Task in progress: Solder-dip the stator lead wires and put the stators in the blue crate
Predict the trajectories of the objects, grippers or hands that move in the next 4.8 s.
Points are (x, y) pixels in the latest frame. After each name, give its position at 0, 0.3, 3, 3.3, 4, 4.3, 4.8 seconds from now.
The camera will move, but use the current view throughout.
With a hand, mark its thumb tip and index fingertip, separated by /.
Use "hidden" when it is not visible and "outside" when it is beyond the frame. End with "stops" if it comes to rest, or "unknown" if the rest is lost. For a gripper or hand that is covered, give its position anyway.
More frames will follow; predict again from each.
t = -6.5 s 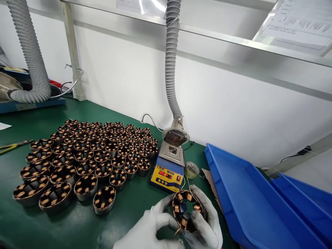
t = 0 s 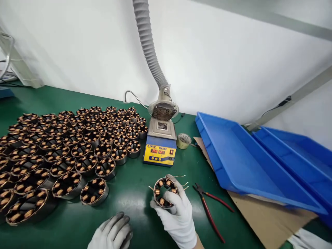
copper-wound stator: (165, 193) (160, 203) hidden hidden hidden hidden hidden
copper-wound stator: (94, 192) (94, 192) (94, 192) (97, 189) (143, 219) (145, 217) (145, 217)
left hand: (125, 230)/(130, 224) (129, 229)/(133, 226) outside (106, 199)/(99, 195) (148, 235)/(147, 224) (149, 226)/(149, 213) (150, 229)/(149, 214)
right hand: (158, 199)/(163, 197) (153, 208)/(158, 205) unknown

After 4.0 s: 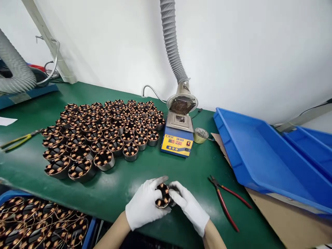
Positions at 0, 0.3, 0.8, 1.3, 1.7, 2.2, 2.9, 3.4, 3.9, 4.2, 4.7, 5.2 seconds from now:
copper-wound stator: (163, 196) (164, 195) (164, 195) (172, 197) (174, 198) (173, 204) (171, 198) (172, 195) (173, 195) (172, 202) (157, 203) (158, 202)
left hand: (167, 209)/(166, 200) (167, 202)/(168, 191) (168, 205)/(168, 192) (176, 224)/(172, 177) (156, 164)/(156, 165) (172, 188)/(173, 184) (170, 216)/(172, 185) (174, 219)/(173, 182) (170, 215)/(171, 182) (155, 165)/(155, 168) (165, 174)/(166, 181) (159, 181)/(159, 186)
right hand: (166, 191)/(167, 193) (174, 178)/(188, 187) (185, 183)/(182, 191) (177, 190)/(166, 189) (180, 188)/(164, 187) (179, 192)/(162, 196) (175, 186)/(162, 187) (178, 182)/(163, 184) (178, 182)/(165, 184) (176, 191)/(158, 191) (147, 209)/(166, 181) (150, 205)/(165, 178)

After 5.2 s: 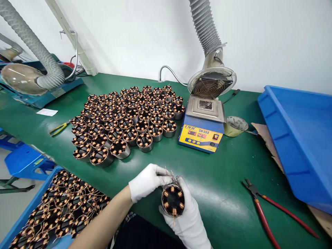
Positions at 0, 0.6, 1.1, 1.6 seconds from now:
left hand: (174, 179)/(174, 184) (176, 182)/(174, 179) (179, 180)/(178, 178) (170, 185)/(174, 177)

